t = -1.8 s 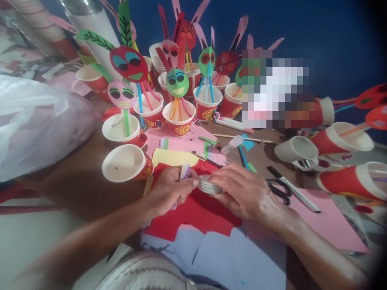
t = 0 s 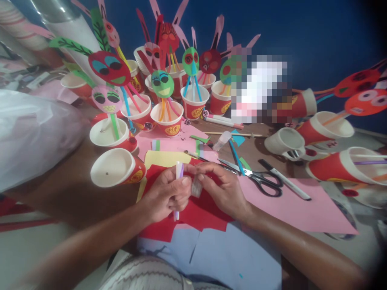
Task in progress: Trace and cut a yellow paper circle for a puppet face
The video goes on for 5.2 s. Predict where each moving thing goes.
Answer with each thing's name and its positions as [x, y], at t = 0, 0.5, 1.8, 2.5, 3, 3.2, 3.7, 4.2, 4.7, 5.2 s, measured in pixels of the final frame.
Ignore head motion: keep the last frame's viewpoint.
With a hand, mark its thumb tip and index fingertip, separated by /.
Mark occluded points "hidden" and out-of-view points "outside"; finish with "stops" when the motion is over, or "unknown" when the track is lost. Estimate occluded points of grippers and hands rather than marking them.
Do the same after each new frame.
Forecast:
roll of clear tape: [197, 187] [210, 190] [210, 190] [211, 192] stops
left hand: [190, 178]/[193, 176] [186, 172]/[190, 174] [185, 169]/[191, 170] [185, 169]/[193, 170] [179, 168]/[192, 172] [182, 170]/[194, 172] [185, 168]/[195, 171] [189, 173]/[197, 171] [183, 172]/[194, 174] [188, 172]/[194, 175]
right hand: [199, 176]/[197, 178] [206, 167]/[203, 174] [201, 173]/[197, 178] [199, 175]/[197, 181] stops

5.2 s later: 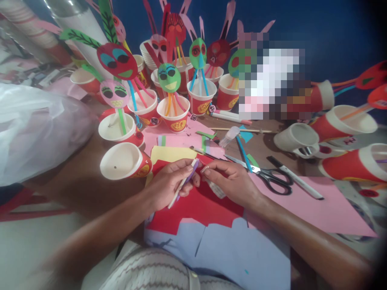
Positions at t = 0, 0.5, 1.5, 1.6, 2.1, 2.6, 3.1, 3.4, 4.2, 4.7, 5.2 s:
bundle of purple and white straws: [184, 183] [184, 185] [191, 174] [191, 175] [192, 170] [197, 170] [198, 173] [195, 172] [194, 171] [198, 173] [205, 175]
roll of clear tape: [217, 189] [217, 189] [225, 189] [225, 190] [223, 187] [223, 192] [231, 180] [225, 192] [223, 193] [227, 201] [225, 201]
left hand: [194, 166]/[200, 170] [196, 170]/[194, 171] [198, 170]/[199, 180] [199, 170]/[200, 178] [197, 169]/[195, 184] [199, 172]/[200, 181] [202, 175]/[199, 185] [200, 171]/[201, 178] [199, 170]/[201, 176] [199, 177]/[202, 182] [203, 183]/[207, 185]
right hand: [206, 171]/[202, 179] [206, 171]/[203, 176] [209, 166]/[214, 179] [209, 166]/[214, 179] [210, 164]/[210, 173] [208, 171]/[211, 181] [219, 161]/[218, 171] [212, 171]/[212, 179] [211, 172]/[210, 180] [209, 177]/[215, 188] [208, 177]/[217, 190]

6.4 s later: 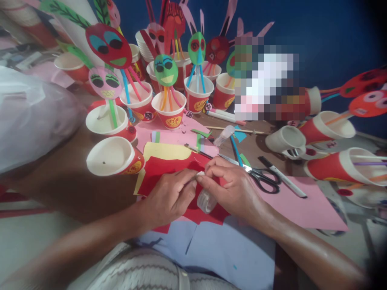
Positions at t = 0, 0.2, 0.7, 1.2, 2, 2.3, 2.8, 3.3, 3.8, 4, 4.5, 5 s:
bundle of purple and white straws: [199, 175] [199, 175] [195, 172] [195, 171] [193, 176] [192, 179] [186, 188] [178, 198] [177, 186] stops
roll of clear tape: [207, 201] [207, 201] [198, 193] [196, 191] [204, 194] [202, 192] [202, 196] [201, 204] [195, 183] [196, 180] [198, 170] [198, 179]
left hand: [193, 183]/[199, 186] [192, 181]/[199, 184] [189, 177]/[196, 175] [188, 175]/[196, 176] [189, 176]/[183, 192] [189, 178]/[186, 193] [194, 180]/[188, 187] [190, 184]/[188, 191] [185, 176]/[180, 185] [185, 172]/[183, 181] [188, 168]/[185, 178] [188, 168]/[187, 179]
right hand: [201, 175]/[208, 189] [202, 175]/[209, 189] [199, 178]/[196, 179] [201, 178]/[197, 177] [205, 182]/[197, 167] [204, 182]/[196, 170] [199, 186]/[194, 174] [196, 194]/[192, 177] [196, 185]/[195, 161] [202, 175]/[199, 169] [204, 170]/[199, 167] [202, 173]/[197, 168]

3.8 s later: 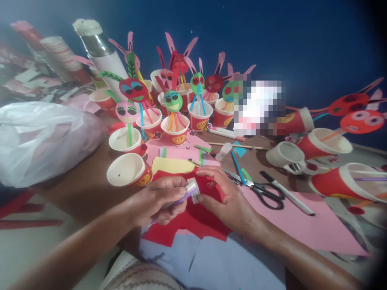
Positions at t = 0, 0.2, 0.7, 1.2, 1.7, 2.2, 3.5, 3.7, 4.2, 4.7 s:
bundle of purple and white straws: [181, 197] [180, 197] [182, 198] [182, 196] [184, 200] [187, 201] [177, 224] [180, 219] [193, 204] [191, 190]
roll of clear tape: [197, 195] [198, 192] [200, 183] [200, 191] [204, 194] [210, 200] [213, 220] [214, 223] [215, 217] [215, 195]
left hand: [188, 187]/[184, 196] [188, 184]/[186, 192] [191, 181]/[189, 190] [191, 181]/[190, 191] [193, 186]/[189, 198] [197, 189]/[193, 200] [199, 204]/[193, 222] [199, 197]/[194, 224] [200, 204]/[201, 209] [198, 192]/[197, 196]
right hand: [198, 196]/[197, 174] [204, 188]/[201, 182] [205, 183]/[201, 180] [204, 186]/[199, 181] [203, 190]/[200, 183] [204, 193]/[201, 184] [215, 212]/[204, 216] [214, 211]/[204, 214] [212, 202]/[208, 205] [213, 186]/[206, 176]

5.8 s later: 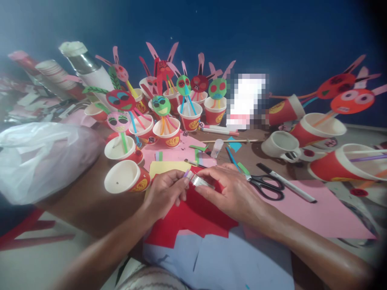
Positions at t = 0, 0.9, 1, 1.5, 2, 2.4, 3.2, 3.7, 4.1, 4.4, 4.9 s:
bundle of purple and white straws: [183, 181] [179, 198] [177, 199] [176, 205] [174, 210] [173, 213] [186, 184] [182, 193] [182, 195] [182, 196] [182, 199]
roll of clear tape: [203, 182] [201, 189] [202, 192] [203, 193] [201, 196] [201, 199] [204, 182] [205, 182] [205, 182] [204, 183] [204, 186]
left hand: [190, 178]/[188, 186] [193, 184]/[190, 190] [192, 185]/[189, 191] [191, 190]/[185, 201] [191, 195]/[187, 207] [190, 199]/[186, 213] [189, 180]/[189, 181] [195, 178]/[192, 180] [191, 177]/[191, 182] [192, 179]/[192, 186] [193, 182]/[195, 183]
right hand: [198, 186]/[197, 180] [198, 187]/[196, 181] [197, 189]/[193, 185] [200, 192]/[195, 194] [197, 195]/[193, 194] [197, 199]/[190, 198] [199, 184]/[197, 169] [199, 187]/[196, 176] [200, 186]/[195, 177] [199, 183]/[194, 178] [201, 184]/[196, 181]

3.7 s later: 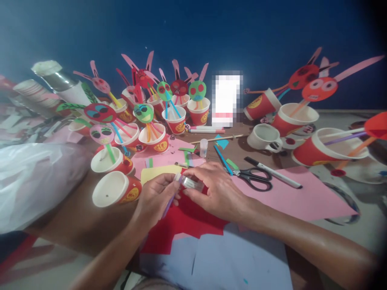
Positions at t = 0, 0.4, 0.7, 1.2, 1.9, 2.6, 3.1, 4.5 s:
bundle of purple and white straws: [171, 197] [171, 200] [170, 201] [171, 204] [175, 195] [174, 189] [176, 188] [172, 208]
roll of clear tape: [193, 184] [193, 183] [192, 185] [193, 188] [192, 189] [192, 187] [195, 188] [189, 192]
left hand: [182, 181]/[181, 183] [179, 181]/[179, 186] [179, 182]/[180, 189] [181, 185]/[184, 186] [184, 194]/[184, 187] [179, 189]/[183, 183] [181, 190]/[184, 188] [182, 193]/[183, 200]
right hand: [187, 189]/[183, 178] [188, 188]/[183, 179] [186, 186]/[182, 181] [189, 186]/[184, 184] [191, 187]/[188, 186] [188, 188]/[186, 183] [192, 186]/[190, 186] [187, 192]/[177, 184]

